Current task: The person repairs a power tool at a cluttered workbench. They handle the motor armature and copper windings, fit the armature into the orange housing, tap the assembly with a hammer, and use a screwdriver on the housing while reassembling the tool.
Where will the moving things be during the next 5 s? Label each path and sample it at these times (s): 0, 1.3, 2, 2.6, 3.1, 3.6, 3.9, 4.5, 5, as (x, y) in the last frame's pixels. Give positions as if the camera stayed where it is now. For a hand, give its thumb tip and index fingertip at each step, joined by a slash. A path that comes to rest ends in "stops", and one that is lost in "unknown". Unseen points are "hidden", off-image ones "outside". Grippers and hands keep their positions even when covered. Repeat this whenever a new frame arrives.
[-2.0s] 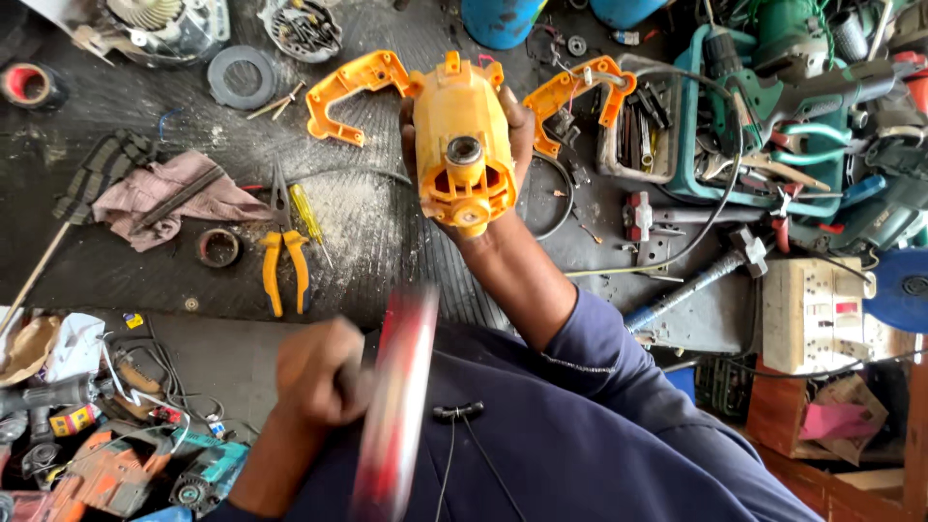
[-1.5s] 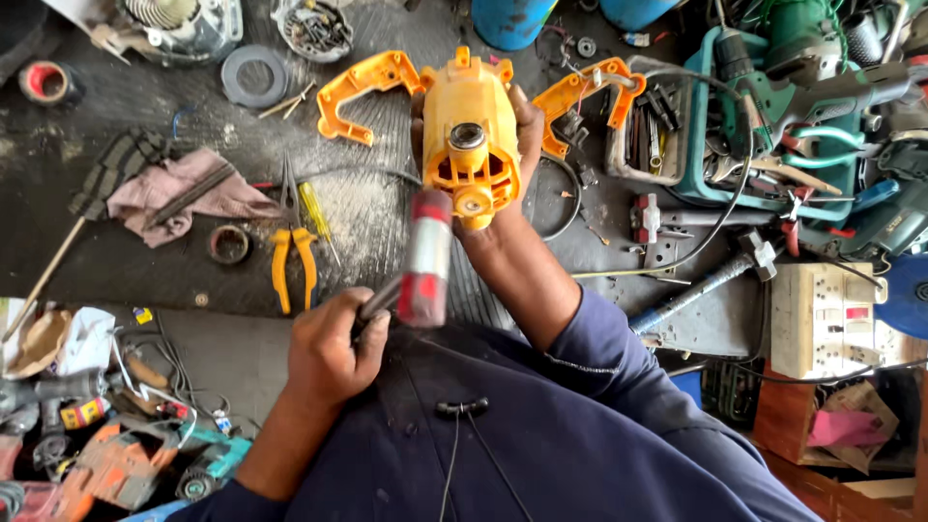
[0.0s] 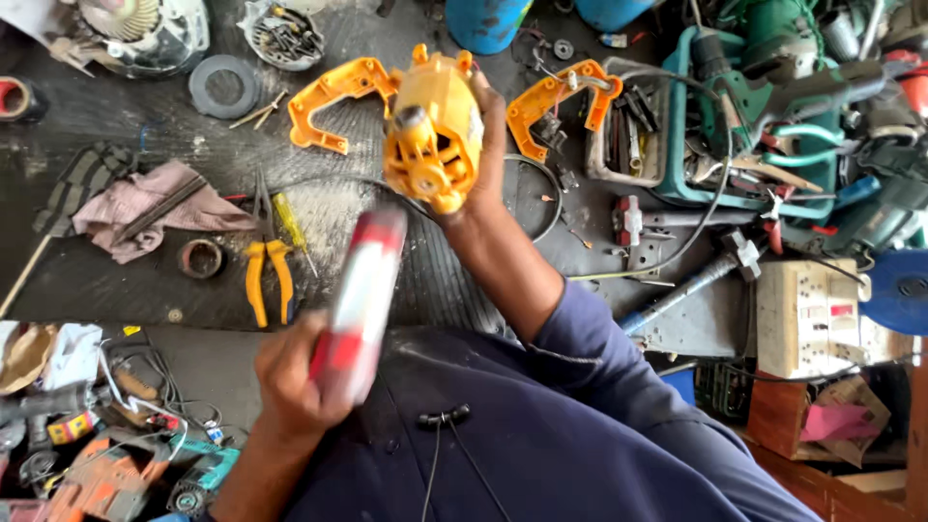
orange motor housing with copper windings: (432, 130) (421, 166) (407, 123) (409, 128) (416, 134) (412, 139) (421, 126) (429, 135) (444, 130)
red-faced mallet with black grip: (336, 326) (296, 344) (401, 328) (372, 370) (333, 478) (323, 360) (348, 291) (343, 484) (295, 308)
left hand: (346, 340)/(334, 325) (332, 357)/(333, 350) (377, 336)/(360, 332) (362, 324)/(350, 325) (374, 381)/(359, 370) (344, 341)/(335, 326) (351, 328)/(344, 323) (365, 373)/(340, 386) (318, 329)/(309, 327)
right hand: (488, 71)/(422, 61) (500, 93)/(367, 113) (444, 87)/(375, 92) (443, 98)/(388, 100) (442, 108)/(387, 112) (442, 114)/(383, 118) (482, 98)/(386, 89) (477, 99)/(378, 112) (498, 94)/(397, 92)

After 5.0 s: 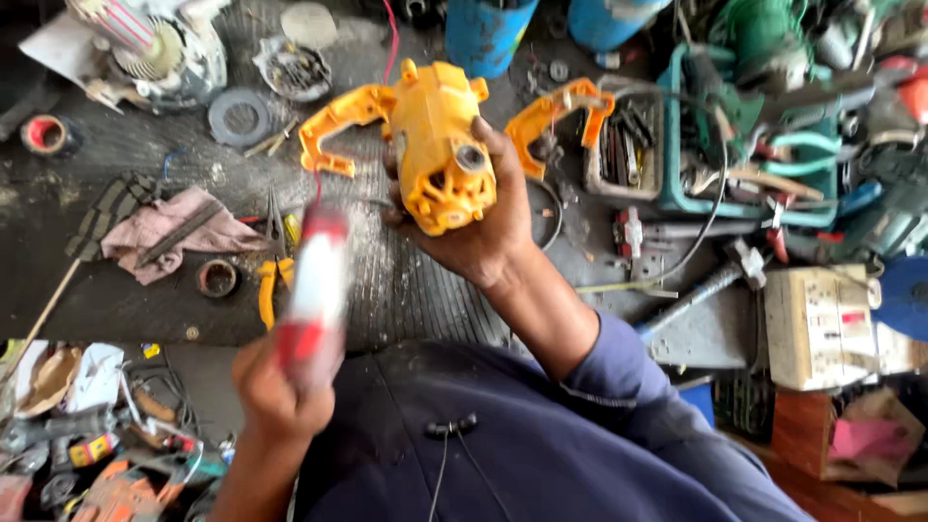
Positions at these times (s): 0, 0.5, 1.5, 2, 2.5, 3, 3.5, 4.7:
orange motor housing with copper windings: (439, 145) (421, 89) (402, 189) (405, 315) (394, 286) (381, 300) (362, 313) (384, 286)
red-faced mallet with black grip: (304, 319) (374, 334) (319, 353) (184, 205) (189, 221) stops
left hand: (325, 338)/(316, 336) (366, 366)/(361, 358) (326, 362)/(313, 348) (191, 259)/(166, 233) (265, 263)/(258, 246) (361, 355)/(357, 310) (335, 379)/(343, 348) (349, 363)/(339, 343)
right hand: (489, 110)/(395, 112) (490, 71)/(381, 60) (411, 208)/(397, 146) (397, 354)/(411, 261) (393, 333)/(409, 233) (367, 346)/(390, 249) (333, 345)/(373, 260) (382, 332)/(400, 266)

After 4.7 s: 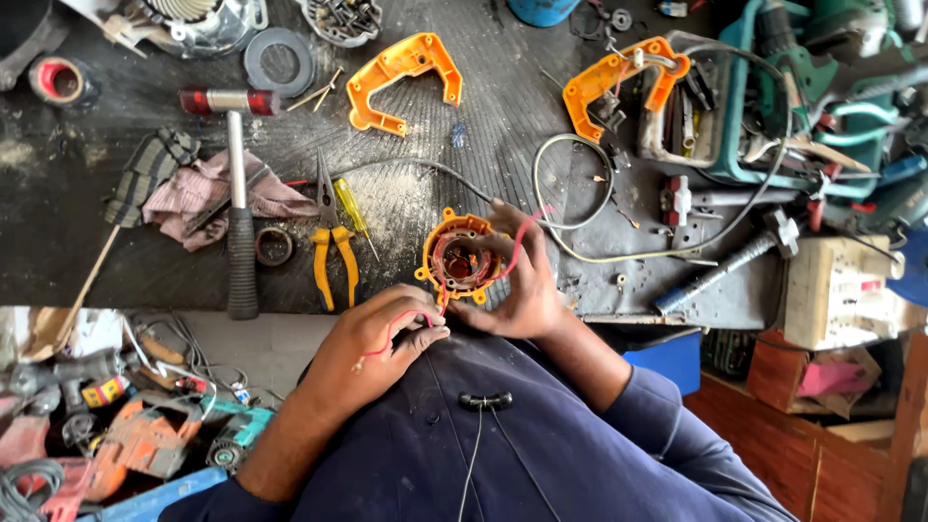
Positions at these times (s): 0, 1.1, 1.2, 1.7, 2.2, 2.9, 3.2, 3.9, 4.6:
orange motor housing with copper windings: (461, 260) (479, 290) (477, 287) (472, 281) stops
left hand: (441, 339)/(431, 320) (450, 326)/(442, 319) (447, 326)/(441, 324) (415, 323)/(436, 299) (475, 344)/(481, 325) (444, 310)/(434, 299) (445, 321)/(439, 304) (416, 297)/(415, 293) (436, 300)/(422, 273)
right hand: (456, 303)/(482, 241) (493, 323)/(456, 300) (492, 321)/(457, 299) (495, 316)/(454, 289) (488, 320)/(470, 285) (493, 327)/(465, 300) (493, 324)/(465, 297) (485, 320)/(462, 290) (487, 309)/(476, 228)

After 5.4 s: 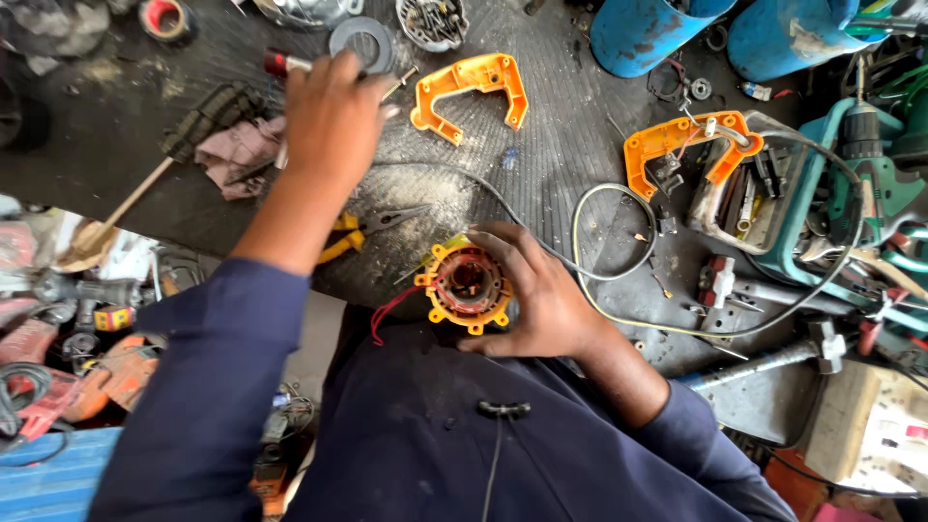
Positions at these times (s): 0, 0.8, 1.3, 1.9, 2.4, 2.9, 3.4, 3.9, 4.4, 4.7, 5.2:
orange motor housing with copper windings: (467, 283) (467, 281) (467, 281) (467, 281) (454, 259) (457, 259) (462, 270) (463, 287) (463, 300) (445, 298) (407, 316)
long brass screw: hidden (485, 251) (432, 278) (432, 275) hidden hidden hidden hidden hidden hidden hidden
long brass screw: (400, 81) (504, 256) (512, 286) (510, 283) (490, 269) (489, 267) hidden hidden hidden hidden hidden
left hand: (405, 95)/(405, 65) (483, 271)/(469, 254) (424, 291)/(413, 268) (426, 295)/(430, 278) (425, 293)/(430, 271) (429, 287)/(430, 267) (436, 285)/(429, 263) (433, 294)/(431, 280) (441, 313)/(444, 289) (330, 260)/(320, 228) (197, 147)/(162, 65)
right hand: (472, 343)/(477, 234) (509, 268)/(515, 243) (526, 290)/(539, 287) (519, 291)/(535, 289) (513, 294)/(524, 287) (496, 290)/(500, 280) (497, 291)/(499, 276) (488, 290)/(497, 273) (486, 309)/(495, 286) (481, 337)/(497, 285) (383, 334)/(386, 256)

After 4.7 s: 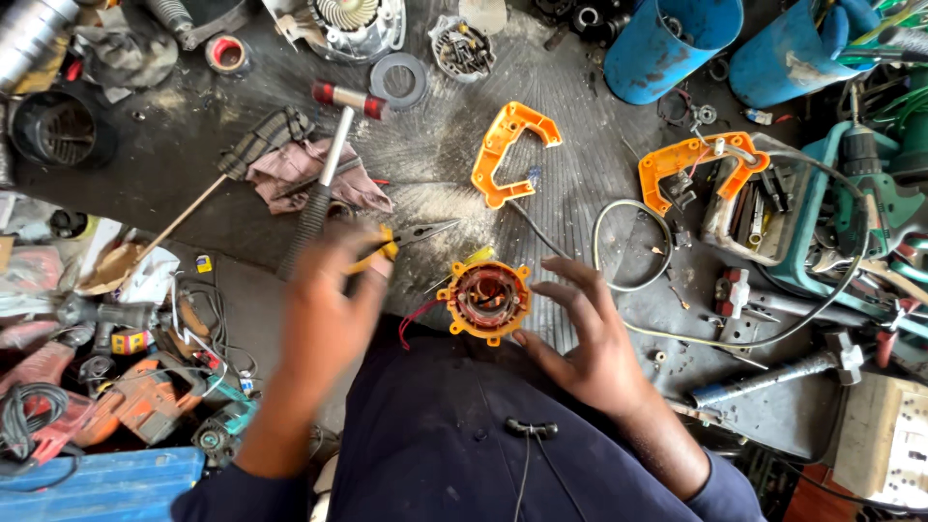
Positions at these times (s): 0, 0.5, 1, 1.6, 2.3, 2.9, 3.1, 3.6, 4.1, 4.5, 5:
orange motor housing with copper windings: (486, 297) (449, 316) (476, 301) (487, 299) (493, 297) (492, 296) (490, 297) stops
long screwdriver with cloth-wrapped handle: (242, 158) (242, 158) (66, 255) (303, 368) (355, 354) (341, 355) (322, 355) (399, 348) (506, 361) (562, 369) (529, 381)
left hand: (382, 261)/(374, 231) (256, 164)/(234, 91) outside/(56, 212) (239, 308)/(371, 330) (317, 315)/(411, 312) (384, 432)/(387, 301) (326, 402)/(366, 299) (412, 406)/(454, 284) (556, 281)/(591, 306) (725, 374)/(673, 303) (621, 358)/(581, 359)
right hand: (519, 335)/(536, 284) (429, 331)/(432, 258) (448, 319)/(464, 271) (461, 340)/(485, 285) (471, 336)/(491, 281) (471, 337)/(488, 281) (470, 338)/(488, 283) (472, 338)/(487, 283) (483, 336)/(486, 276) (484, 329)/(480, 279) (476, 338)/(485, 286)

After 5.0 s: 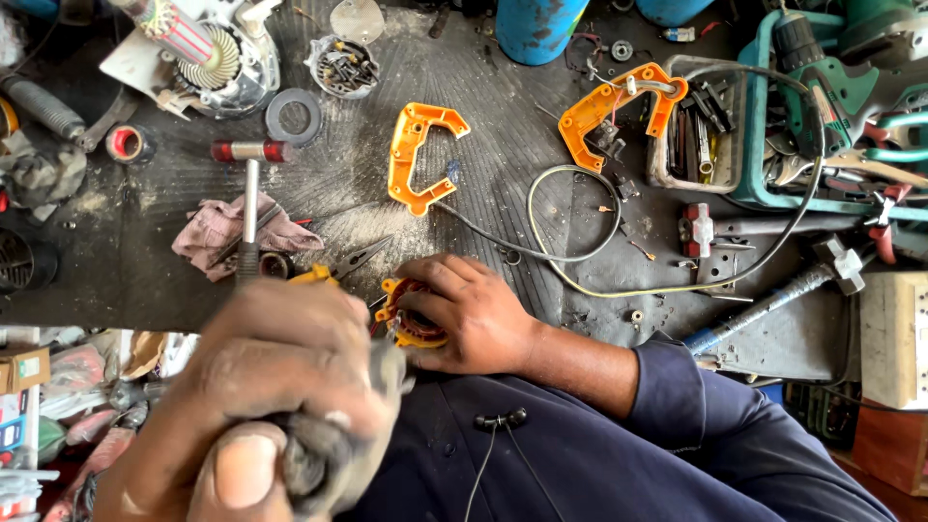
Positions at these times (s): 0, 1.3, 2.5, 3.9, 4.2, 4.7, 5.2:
orange motor housing with copper windings: (416, 310) (411, 314) (411, 306) (426, 307) (426, 308) (419, 312) (403, 323)
long screwdriver with cloth-wrapped handle: (348, 428) (384, 348) (277, 340) (349, 347) (355, 325) (162, 479) outside
left hand: (273, 437)/(361, 404) (258, 484)/(300, 464) (198, 374)/(247, 398) (252, 506)/(310, 474) (276, 488)/(328, 455) (214, 497)/(285, 455) outside/(230, 491)
right hand: (411, 353)/(402, 301) (397, 362)/(398, 302) (416, 366)/(415, 267) (434, 359)/(418, 268) (437, 357)/(422, 266) (429, 360)/(406, 272) (398, 369)/(394, 278)

